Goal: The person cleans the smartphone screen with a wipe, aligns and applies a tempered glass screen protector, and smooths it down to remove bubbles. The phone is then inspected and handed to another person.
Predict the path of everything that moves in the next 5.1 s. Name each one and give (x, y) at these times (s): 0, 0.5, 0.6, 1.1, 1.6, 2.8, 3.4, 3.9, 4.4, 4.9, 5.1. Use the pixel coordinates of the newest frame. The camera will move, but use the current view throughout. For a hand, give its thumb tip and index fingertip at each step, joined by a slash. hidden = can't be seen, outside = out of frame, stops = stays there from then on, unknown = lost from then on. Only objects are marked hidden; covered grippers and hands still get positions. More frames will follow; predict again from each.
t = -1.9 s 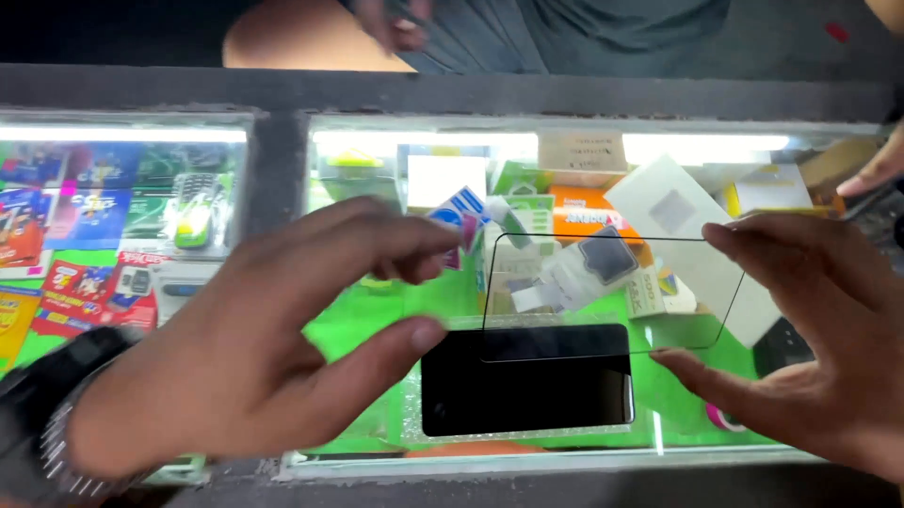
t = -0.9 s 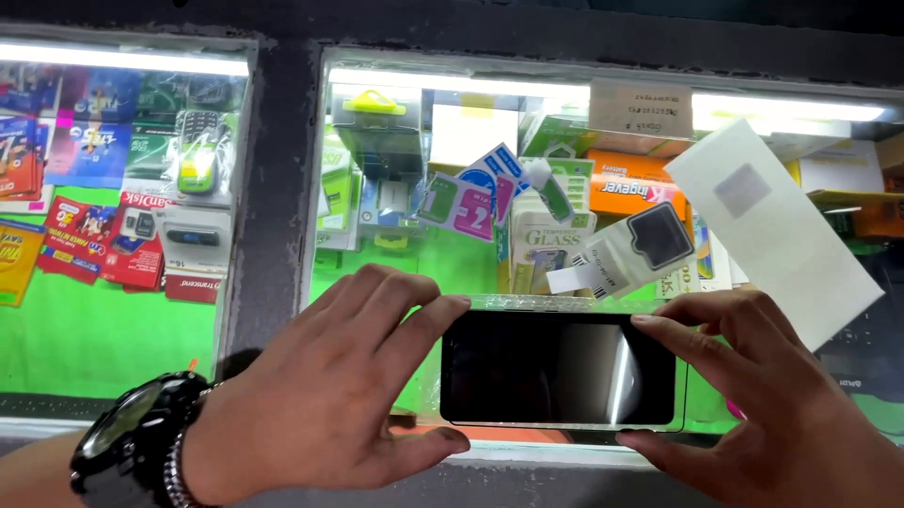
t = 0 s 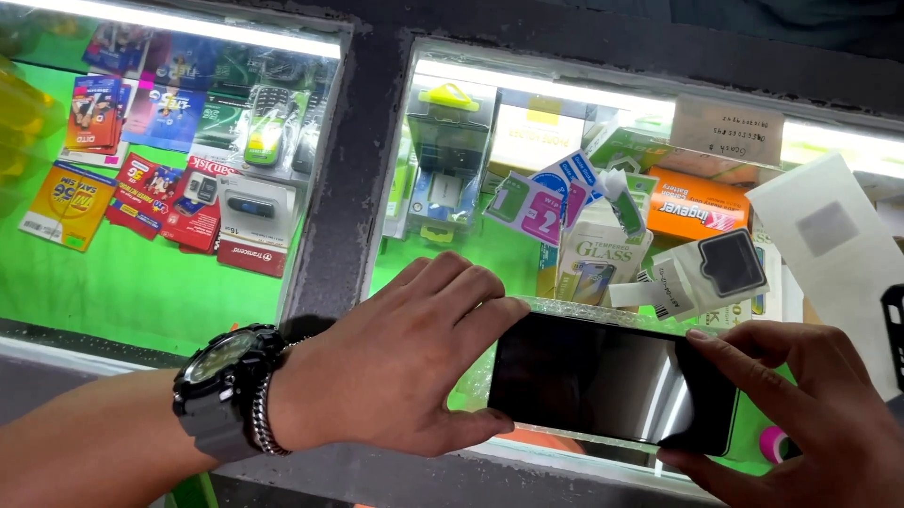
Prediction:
tempered glass screen protector: (613, 384) (606, 383) (606, 383) (612, 384) (611, 386) (622, 405) (630, 409) (645, 395) (613, 309) (549, 152) (535, 122)
left hand: (509, 430)/(523, 314) (498, 425)/(517, 308) (495, 429)/(511, 313) (481, 437)/(509, 311) (463, 434)/(499, 307) (494, 466)/(530, 327) (529, 468)/(544, 326) (541, 404)/(537, 308) (506, 372)/(508, 257) (444, 263)/(419, 127) (450, 237)/(415, 134)
right hand: (668, 455)/(700, 330) (710, 460)/(736, 319) (716, 460)/(737, 321) (729, 465)/(739, 321) (754, 485)/(790, 316) (741, 489)/(744, 390) (749, 500)/(736, 392) outside outside (903, 315)/outside (844, 300)/outside

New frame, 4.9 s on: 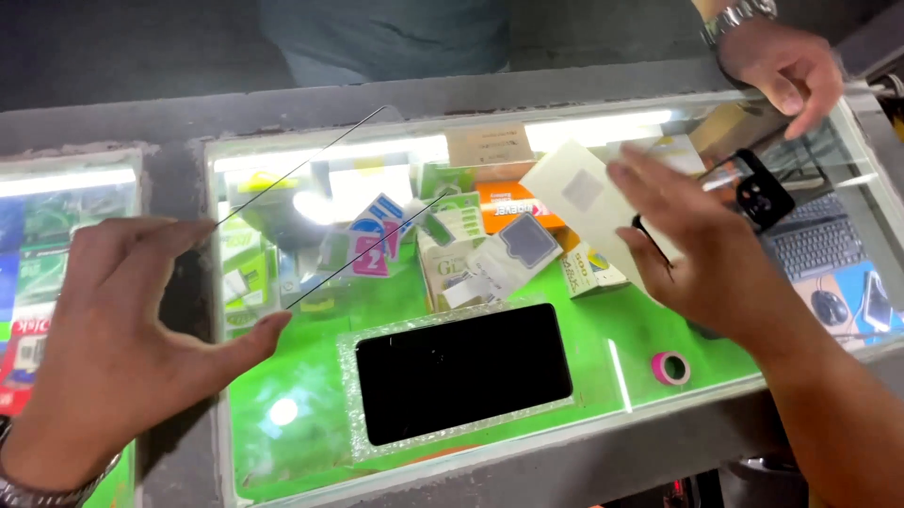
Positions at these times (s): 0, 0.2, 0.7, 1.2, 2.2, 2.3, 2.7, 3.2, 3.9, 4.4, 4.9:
tempered glass screen protector: (336, 206) (317, 187) (316, 199) (322, 200) (327, 200) (327, 201) (324, 207) (331, 207) (347, 230) (334, 246) (318, 266)
small white dust-removal sticker: (460, 294) (460, 294) (456, 296) (509, 268) (532, 369) (509, 377) (370, 387) (533, 366) (506, 404) (383, 415) (415, 350)
left hand: (278, 329)/(206, 222) (274, 305)/(217, 227) (274, 310)/(222, 231) (275, 311)/(223, 232) (282, 308)/(227, 231) (282, 311)/(227, 232) (280, 315)/(221, 232) (281, 315)/(228, 234) (291, 318)/(223, 266) (287, 318)/(219, 270) (288, 320)/(236, 252)
right hand: (625, 238)/(612, 162) (567, 243)/(634, 276) (462, 301)/(462, 297) (521, 280)/(522, 280) (531, 456)/(523, 380) (507, 474)/(501, 390) (380, 507)/(364, 400) (536, 471)/(518, 378) outside/(497, 411) outside/(381, 430) (400, 493)/(385, 371)

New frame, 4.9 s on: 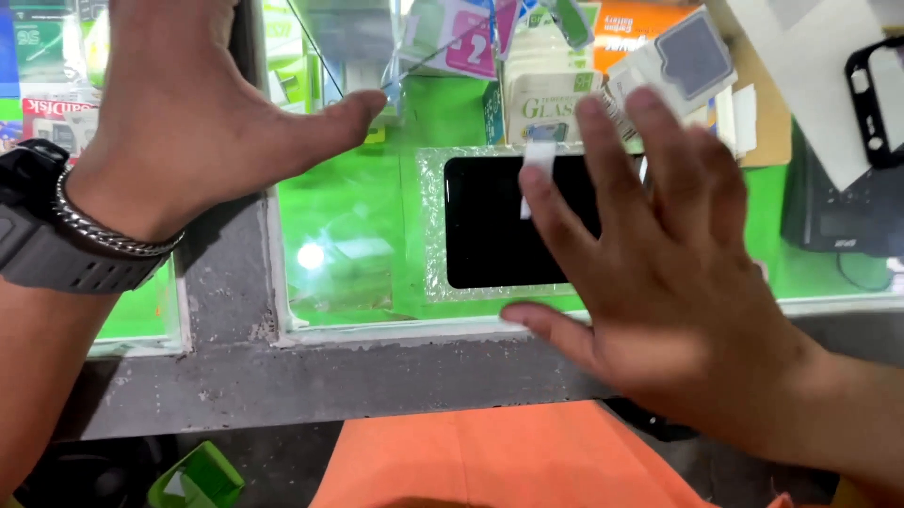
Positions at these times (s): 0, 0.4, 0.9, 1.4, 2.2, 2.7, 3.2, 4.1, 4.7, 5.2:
tempered glass screen protector: (424, 21) outside outside outside outside outside outside outside outside outside
small white dust-removal sticker: (537, 169) (514, 177) (482, 150) (532, 168) (726, 149) (713, 230) (471, 250) (527, 241) (593, 151) (730, 162)
left hand: (374, 100)/outside (373, 94)/outside (371, 100)/outside (377, 104)/outside (375, 105)/outside (375, 109)/outside (390, 110)/outside (387, 109)/outside stops
right hand: (495, 330)/(510, 181) (499, 320)/(492, 190) (469, 309)/(472, 165) (516, 319)/(532, 172) (663, 283)/(740, 148) (660, 362)/(708, 245) (472, 390)/(466, 260) (520, 386)/(525, 255) (556, 314)/(598, 153) (656, 311)/(737, 170)

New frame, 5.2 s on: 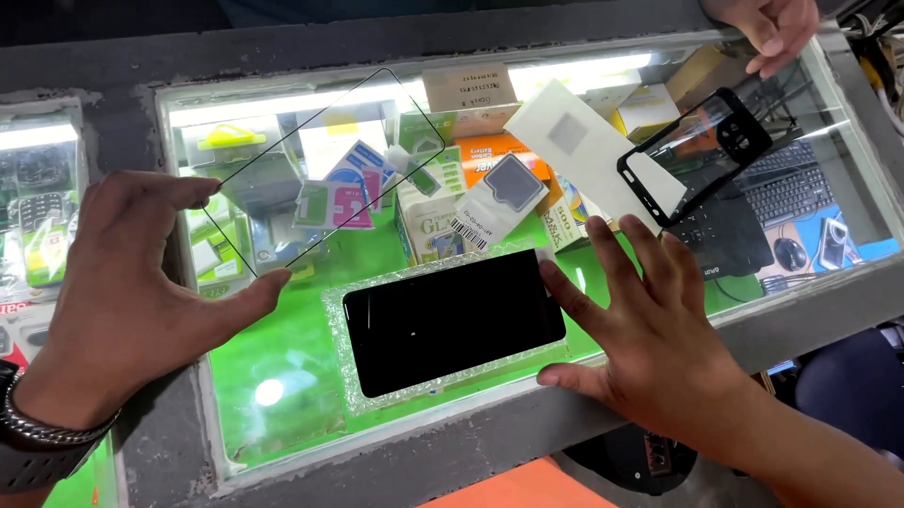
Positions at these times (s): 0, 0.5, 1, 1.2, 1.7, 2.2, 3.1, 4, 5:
tempered glass screen protector: (323, 175) (332, 171) (324, 177) (328, 174) (331, 185) (330, 189) (331, 180) (343, 193) (408, 225)
small white dust-removal sticker: (545, 262) (373, 326) (534, 270) (558, 295) (381, 366) (372, 298) (557, 278) hidden hidden
left hand: (277, 284)/(216, 189) (277, 286)/(220, 195) (276, 286)/(220, 197) (277, 284)/(219, 196) (281, 291)/(221, 200) (284, 295)/(225, 202) (281, 290)/(226, 200) (287, 300)/(230, 205) (330, 319)/(270, 207)
right hand: (539, 384)/(544, 270) (398, 471)/(383, 335) (523, 394)/(533, 279) (551, 423)/(561, 304) outside/(377, 376) (402, 442)/(367, 313) (550, 412)/(561, 289) (526, 354)/(526, 230) (487, 258)/(453, 136)

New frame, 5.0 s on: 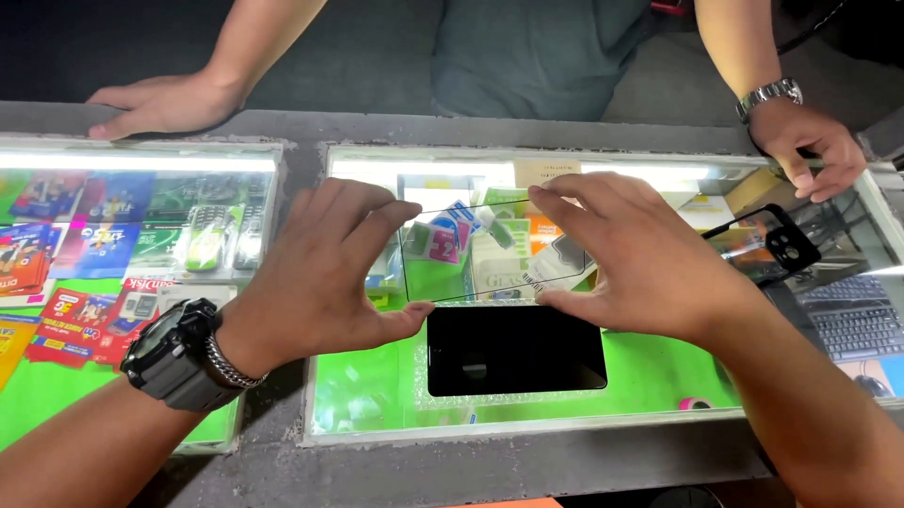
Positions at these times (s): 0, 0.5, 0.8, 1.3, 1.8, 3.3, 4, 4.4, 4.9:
tempered glass screen protector: (494, 251) (530, 215) (527, 220) (540, 225) (531, 226) (680, 246) (517, 342) (514, 341) (509, 338)
left hand: (429, 305)/(413, 220) (429, 196)/(447, 196) (435, 192)/(446, 204) (456, 196)/(461, 215) (460, 199)/(461, 222) (369, 229)/(354, 246) (438, 391)/(434, 291) (444, 386)/(441, 302) (441, 378)/(438, 303)
right hand: (546, 291)/(535, 199) (570, 255)/(574, 170) (568, 255)/(569, 173) (568, 264)/(568, 186) (540, 277)/(555, 189) (680, 300)/(692, 187) (584, 403)/(558, 307) (573, 399)/(552, 302) (595, 390)/(577, 293)

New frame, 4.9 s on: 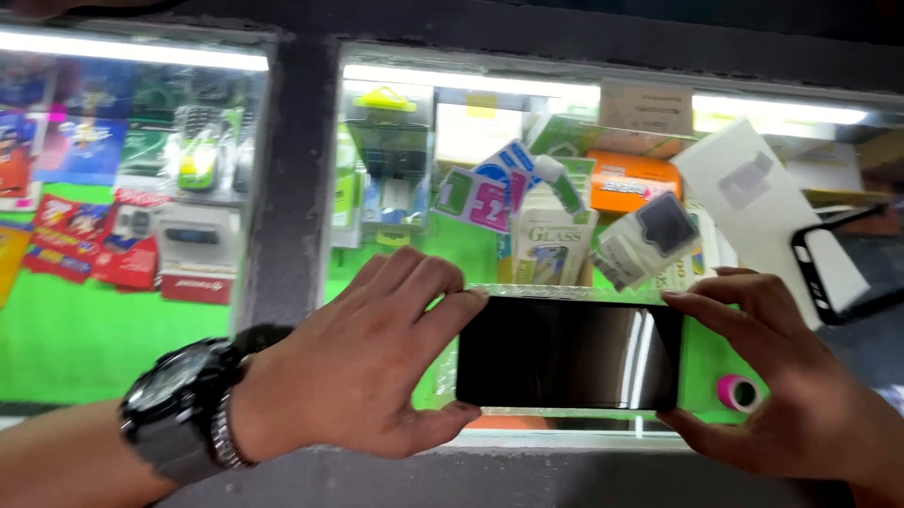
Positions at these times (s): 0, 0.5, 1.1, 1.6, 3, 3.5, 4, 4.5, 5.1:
left hand: (478, 411)/(481, 305) (481, 408)/(485, 301) (477, 407)/(480, 301) (473, 409)/(475, 301) (440, 412)/(462, 281) (470, 408)/(475, 298) (460, 412)/(471, 303) (458, 417)/(470, 303) (459, 403)/(462, 305)

